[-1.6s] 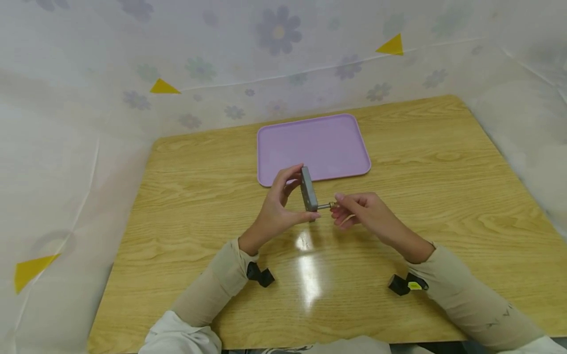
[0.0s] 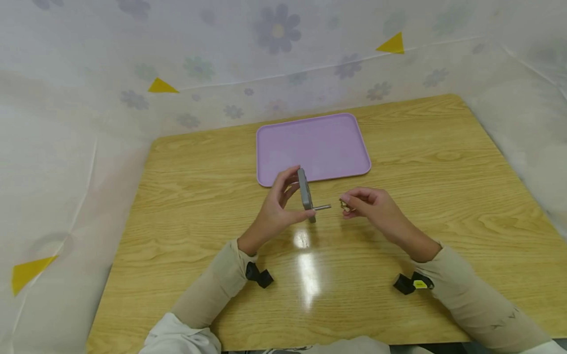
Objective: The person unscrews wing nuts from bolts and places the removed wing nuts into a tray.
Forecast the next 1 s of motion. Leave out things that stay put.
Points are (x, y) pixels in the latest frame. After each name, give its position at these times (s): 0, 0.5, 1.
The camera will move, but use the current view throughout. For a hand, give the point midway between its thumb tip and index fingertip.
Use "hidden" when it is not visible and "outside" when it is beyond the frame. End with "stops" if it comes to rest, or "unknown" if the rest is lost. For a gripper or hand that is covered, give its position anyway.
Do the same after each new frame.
gray block with bolt: (305, 191) (313, 205) (318, 210)
metal wing nut: (344, 206) (348, 194) hidden
left hand: (309, 190) (318, 202) (321, 208)
right hand: (346, 199) (350, 188) (355, 166)

